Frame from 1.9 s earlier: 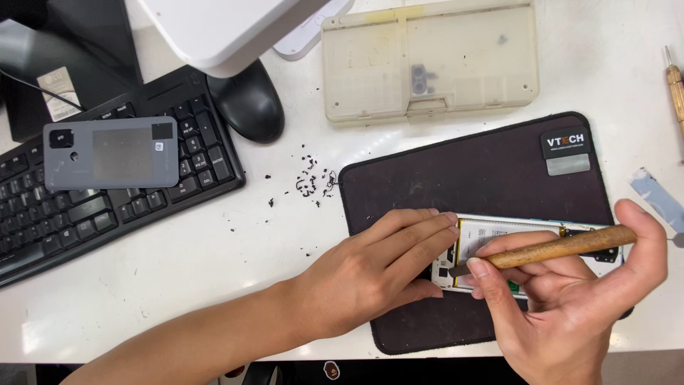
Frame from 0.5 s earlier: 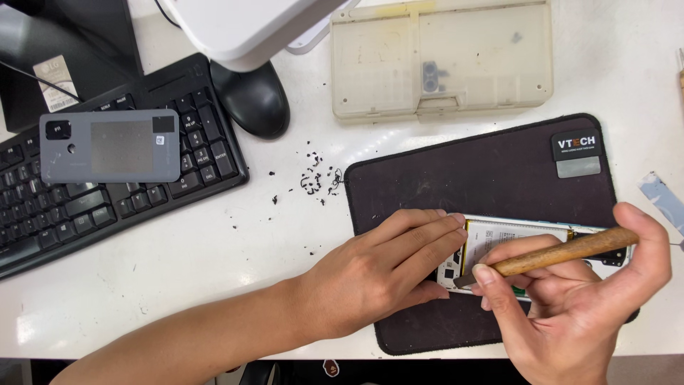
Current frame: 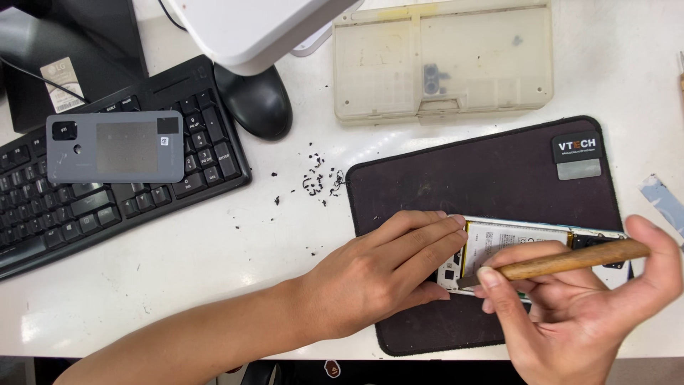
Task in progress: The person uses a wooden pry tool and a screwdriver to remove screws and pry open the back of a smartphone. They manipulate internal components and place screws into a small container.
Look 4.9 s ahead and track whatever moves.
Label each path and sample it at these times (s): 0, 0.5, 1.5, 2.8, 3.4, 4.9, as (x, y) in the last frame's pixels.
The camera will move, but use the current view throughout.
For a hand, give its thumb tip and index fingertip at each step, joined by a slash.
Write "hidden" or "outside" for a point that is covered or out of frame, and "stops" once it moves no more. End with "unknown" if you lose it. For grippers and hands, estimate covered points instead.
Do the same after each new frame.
wooden-handled pry tool: (554, 263) (553, 260) (547, 269) (541, 269) (549, 273) (545, 333)
left hand: (443, 302)/(463, 234) (441, 303)/(463, 237) (434, 291)/(458, 241) (437, 289)/(457, 238) (415, 270)/(450, 245) (423, 272)/(445, 239)
right hand: (491, 266)/(619, 212) (495, 260)/(620, 210) (487, 271)/(597, 225) (484, 274)/(589, 226) (492, 276)/(600, 237) (525, 338)/(497, 300)

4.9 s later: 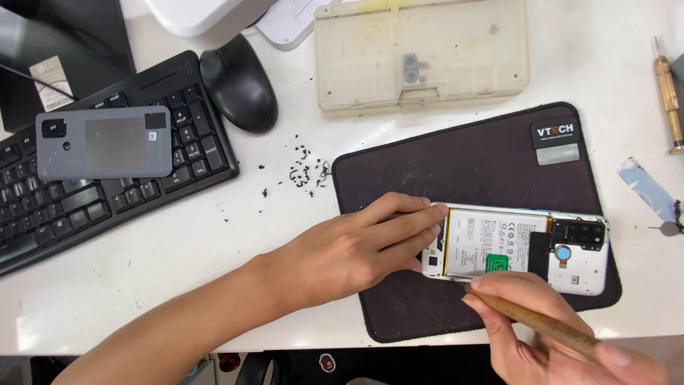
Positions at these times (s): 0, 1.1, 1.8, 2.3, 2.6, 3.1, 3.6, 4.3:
wooden-handled pry tool: (534, 321) (554, 303) (535, 298) (550, 293) (610, 298) (529, 301) (620, 303) (674, 303)
right hand: (514, 327)/(487, 290) (572, 301)/(507, 288) (488, 299)/(506, 281) (496, 291)/(593, 280) (548, 276)/(655, 267) (484, 289)/(572, 293) (559, 298)/(574, 276) (606, 297)/(622, 282)

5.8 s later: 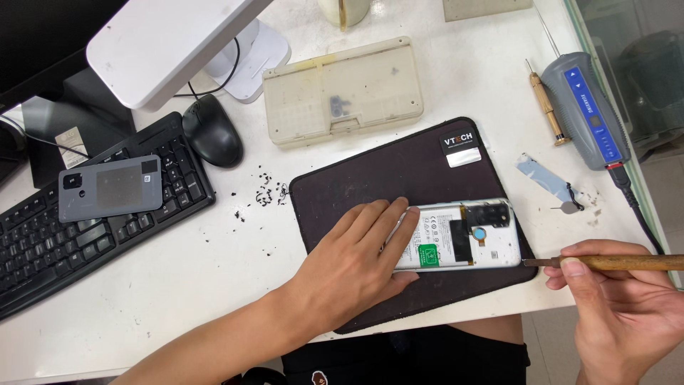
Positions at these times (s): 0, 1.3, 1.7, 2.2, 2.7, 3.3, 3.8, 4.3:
wooden-handled pry tool: (615, 262) (513, 265) (495, 273) (478, 272) (485, 266) (480, 269) (497, 267) (546, 253)
white smartphone with exposed battery: (444, 237) (426, 234) (422, 236) stops
left hand: (415, 281)/(412, 210) (357, 297)/(382, 241) (358, 291)/(377, 247) (358, 283)/(376, 244) stops
right hand: (567, 252)/(574, 252) (472, 270)/(551, 222) (455, 268)/(519, 235) (443, 264)/(497, 246) (449, 262)/(509, 236) (442, 263)/(499, 237) (459, 260)/(513, 241) (504, 257)/(556, 222)

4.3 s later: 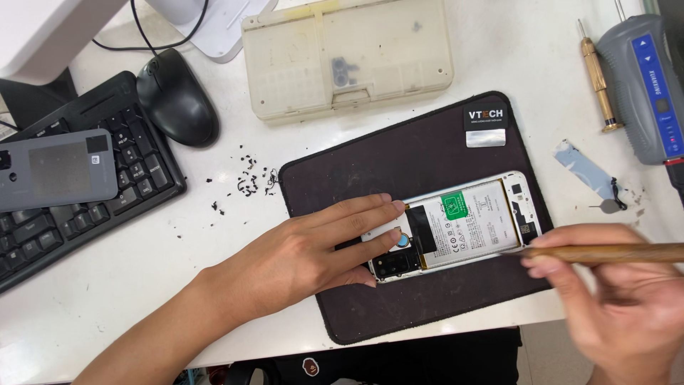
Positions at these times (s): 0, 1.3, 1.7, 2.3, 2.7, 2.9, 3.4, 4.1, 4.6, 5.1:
wooden-handled pry tool: (601, 253) (538, 267) (514, 288) (503, 278) (500, 275) (502, 272) (492, 283) (490, 284) (489, 280) (492, 271)
right hand: (542, 252)/(623, 219) (483, 261)/(591, 214) (462, 270)/(544, 259) (458, 264)/(540, 240) (453, 265)/(532, 245) (456, 263)/(536, 239) (446, 268)/(529, 254) (443, 272)/(521, 257) (442, 270)/(518, 253) (448, 266)/(529, 232)

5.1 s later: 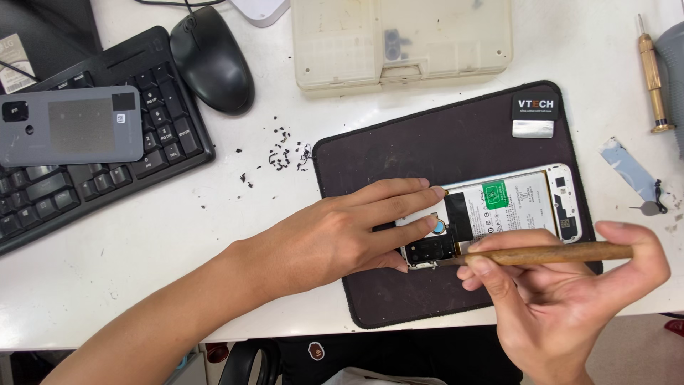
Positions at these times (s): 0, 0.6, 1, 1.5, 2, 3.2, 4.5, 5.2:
wooden-handled pry tool: (535, 256) (551, 275) (539, 271) (533, 269) (549, 270) (507, 271) (548, 281) (534, 284)
right hand: (486, 249)/(580, 218) (498, 252)/(604, 240) (485, 255)/(582, 241) (481, 255)/(574, 235) (492, 260)/(561, 231) (462, 265)/(538, 263) (488, 264)/(578, 248) (464, 274)/(495, 258)

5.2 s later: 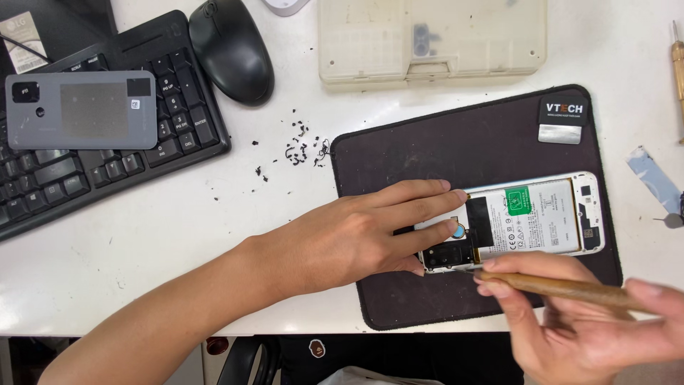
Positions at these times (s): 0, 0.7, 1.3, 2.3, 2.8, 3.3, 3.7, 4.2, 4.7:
wooden-handled pry tool: (556, 289) (534, 288) (601, 274) (547, 289) (551, 280) (542, 285) (547, 281) (547, 283) (540, 282)
left hand: (416, 273)/(449, 233) (416, 275)/(450, 233) (424, 284)/(453, 219) (413, 251)/(448, 215) (413, 251)/(444, 217) stops
right hand: (481, 276)/(518, 261) (480, 275)/(571, 271) (544, 263)/(580, 242) (493, 260)/(595, 265) (501, 262)/(595, 266) (489, 263)/(587, 266) (494, 262)/(604, 250) (493, 260)/(601, 251) (491, 262)/(589, 257)

